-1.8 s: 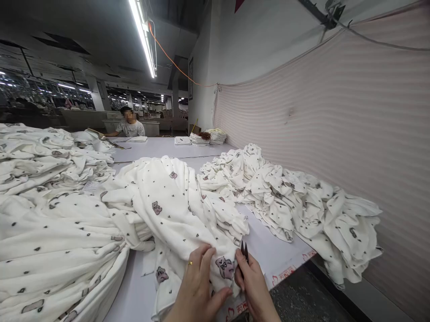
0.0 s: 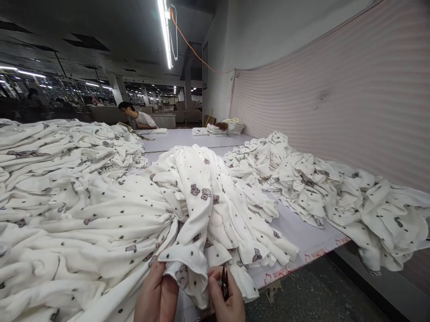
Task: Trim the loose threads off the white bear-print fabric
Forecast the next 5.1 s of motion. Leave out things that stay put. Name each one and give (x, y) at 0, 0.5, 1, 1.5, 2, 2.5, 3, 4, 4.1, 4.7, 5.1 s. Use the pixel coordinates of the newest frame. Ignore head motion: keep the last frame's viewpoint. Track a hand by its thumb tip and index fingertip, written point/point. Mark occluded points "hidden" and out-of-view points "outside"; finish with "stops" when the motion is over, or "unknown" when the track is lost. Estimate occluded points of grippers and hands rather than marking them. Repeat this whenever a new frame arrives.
black thread snips: (224, 283) (216, 297) (231, 286) (228, 289) (231, 267) (223, 274) (221, 276) (239, 242) (238, 241) (223, 236) (217, 240)
white bear-print fabric: (198, 215) (190, 219) (201, 216) (199, 217) (196, 216) (196, 216) (195, 215) (205, 202) (205, 203) (198, 204) (194, 204)
left hand: (172, 253)/(173, 235) (164, 255)/(180, 242) (188, 287)/(194, 269) (204, 277)/(215, 277) (212, 271)/(213, 279) (213, 274)/(213, 270) (207, 267)/(210, 269) (211, 233)/(212, 229) (209, 231)/(209, 234) (203, 234)/(203, 234) (199, 239)/(202, 236)
right hand: (207, 279)/(206, 283) (197, 292)/(198, 280) (219, 279)/(217, 281) (222, 292)/(217, 279) (225, 270)/(223, 268) (216, 268)/(213, 272) (214, 277)/(211, 269) (228, 236)/(226, 236) (229, 235)/(229, 229) (217, 232)/(215, 236) (205, 236)/(207, 244)

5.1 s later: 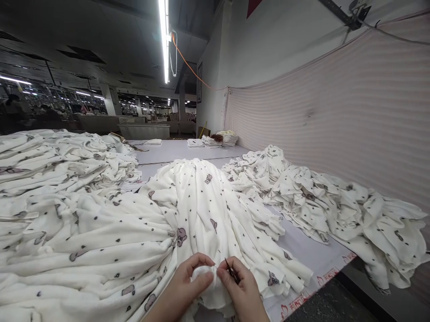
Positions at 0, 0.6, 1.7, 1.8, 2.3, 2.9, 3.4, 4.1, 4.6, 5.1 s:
black thread snips: (232, 272) (226, 278) (233, 290) (244, 281) (250, 275) (245, 293) (235, 276) (230, 281) (228, 284) (250, 297)
white bear-print fabric: (203, 227) (199, 225) (190, 227) (190, 225) (202, 228) (200, 225) (199, 223) (199, 223) (200, 224) (203, 229)
right hand: (218, 267)/(220, 277) (218, 275)/(216, 271) (237, 293)/(232, 284) (239, 281)/(237, 282) (246, 259)/(248, 286) (233, 282)/(229, 279) (226, 269)/(224, 270) (218, 276)/(219, 270) (218, 279)/(215, 278) (238, 288)/(237, 302)

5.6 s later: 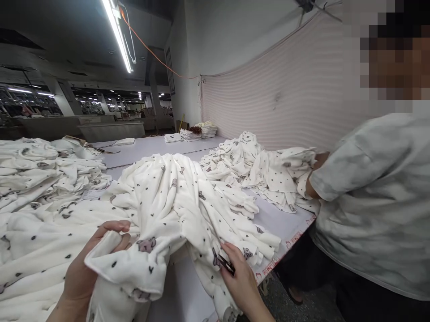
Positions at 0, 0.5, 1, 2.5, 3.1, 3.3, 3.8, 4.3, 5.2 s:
black thread snips: (226, 265) (226, 269) (229, 253) (216, 281) (200, 276) (198, 275) (191, 261) (191, 270) (219, 252)
white bear-print fabric: (171, 224) (182, 217) (180, 224) (167, 226) (165, 220) (163, 219) (159, 215) (161, 217) (183, 216)
left hand: (112, 235)/(117, 230) (191, 265)/(202, 258) (169, 290)/(185, 265) (181, 271)/(192, 272) (174, 266)/(185, 268) (171, 265)/(182, 267) (164, 261)/(170, 264) (163, 262)/(174, 265) (202, 256)/(204, 251)
right hand: (225, 266)/(221, 245) (218, 263)/(212, 256) (217, 249)/(214, 254) (206, 279)/(207, 263) (192, 277)/(191, 270) (190, 273)/(189, 269) (182, 263)/(183, 259) (180, 264)/(179, 273) (209, 245)/(207, 252)

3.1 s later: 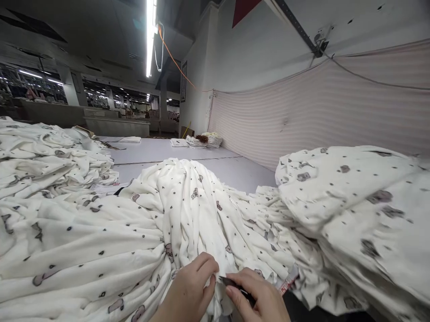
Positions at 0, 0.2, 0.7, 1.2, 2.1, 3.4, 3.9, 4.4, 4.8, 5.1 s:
black thread snips: (235, 287) (233, 286) (224, 271) (228, 280) (251, 264) hidden (283, 249) (286, 248) (302, 265) (305, 277)
white bear-print fabric: (196, 225) (194, 225) (189, 220) (190, 222) (213, 224) (210, 230) (209, 228) (236, 232) (247, 232) (246, 233)
left hand: (208, 274)/(219, 277) (206, 273)/(216, 276) (197, 268)/(204, 272) (196, 269)/(207, 273) (233, 267)/(231, 262) (160, 200)/(162, 203) unknown
right hand: (229, 288)/(223, 281) (227, 283)/(221, 279) (215, 272)/(214, 268) (217, 272)/(213, 282) (243, 256)/(237, 264) unknown

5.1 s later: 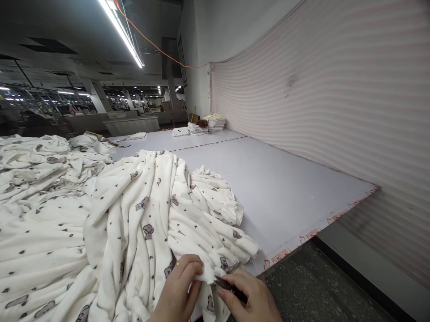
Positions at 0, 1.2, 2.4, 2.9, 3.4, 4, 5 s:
black thread snips: (230, 288) (225, 277) (237, 258) (233, 279) (231, 258) (216, 279) (216, 277)
left hand: (194, 276)/(202, 277) (212, 276)/(210, 279) (190, 265)/(190, 261) (192, 267)/(206, 247) (191, 280)/(199, 267) (183, 272)/(185, 277) (184, 274)/(185, 281)
right hand: (221, 289)/(217, 288) (215, 270)/(210, 272) (231, 255)/(229, 259) (223, 267)/(224, 248) (221, 252)/(219, 257) (205, 281)/(205, 269) (207, 277)/(203, 274)

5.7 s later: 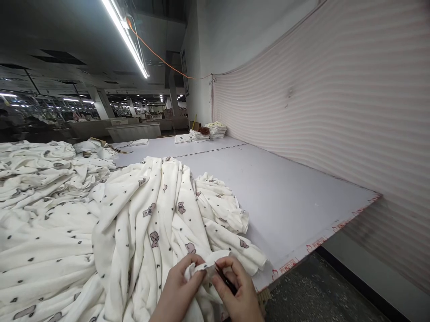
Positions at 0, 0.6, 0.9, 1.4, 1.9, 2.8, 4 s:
black thread snips: (226, 280) (221, 268) (225, 276) (250, 254) (253, 256) (259, 279) (241, 289)
left hand: (204, 268)/(203, 271) (207, 267)/(207, 262) (206, 261)/(205, 266) (184, 240)/(186, 244) (229, 292)/(230, 268) (211, 284)/(210, 299) (210, 279)/(209, 286)
right hand: (214, 274)/(214, 267) (211, 258)/(209, 269) (214, 273)/(212, 267) (249, 264)/(247, 251) (248, 251)/(249, 266) (245, 269)/(241, 268) (231, 286)/(224, 286)

